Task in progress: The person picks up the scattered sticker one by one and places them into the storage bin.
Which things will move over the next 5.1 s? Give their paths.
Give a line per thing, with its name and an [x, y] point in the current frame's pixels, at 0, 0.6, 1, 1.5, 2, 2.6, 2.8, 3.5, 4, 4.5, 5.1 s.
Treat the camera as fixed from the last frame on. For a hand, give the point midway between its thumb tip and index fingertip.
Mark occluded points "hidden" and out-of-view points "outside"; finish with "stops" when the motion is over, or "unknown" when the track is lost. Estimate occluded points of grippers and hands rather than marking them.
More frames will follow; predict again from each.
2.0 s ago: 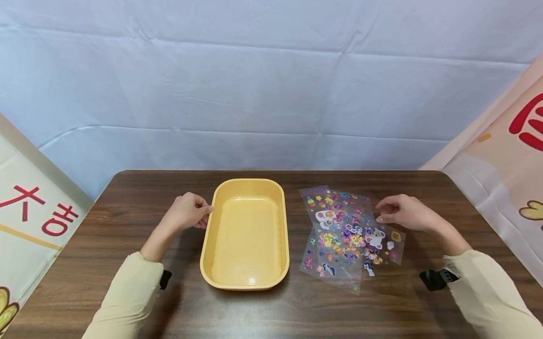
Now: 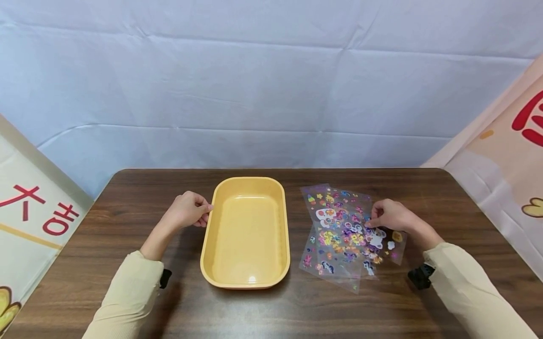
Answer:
right hand: [375, 222] [379, 219] [379, 208] [375, 200] [374, 198] [372, 201] [372, 201] [373, 203] [376, 204] stops

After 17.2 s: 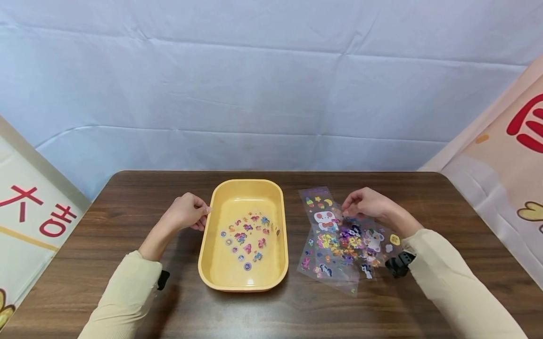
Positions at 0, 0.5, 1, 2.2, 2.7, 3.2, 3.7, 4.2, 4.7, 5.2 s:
clear sticker sheet with yellow and purple ponies: [345, 250] [345, 250] [345, 249] [338, 246] [336, 244] [333, 240] [331, 239] [331, 238] [331, 237] [331, 232]

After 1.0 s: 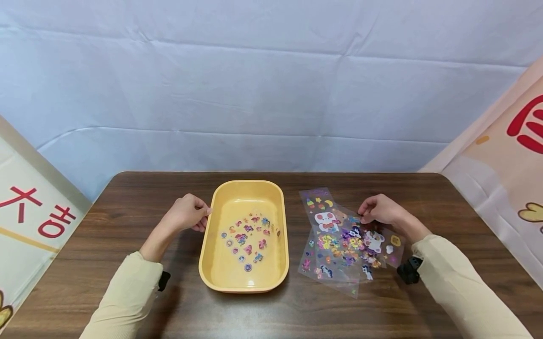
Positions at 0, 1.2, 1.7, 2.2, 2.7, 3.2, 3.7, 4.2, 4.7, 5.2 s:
clear sticker sheet with yellow and purple ponies: [345, 250] [339, 248] [336, 246] [333, 241] [332, 240] [332, 239] [332, 238] [331, 233] [331, 229] [331, 227]
right hand: [365, 218] [367, 221] [367, 221] [369, 221] [370, 222] [373, 219] [373, 217] [376, 214] [378, 210] [378, 208]

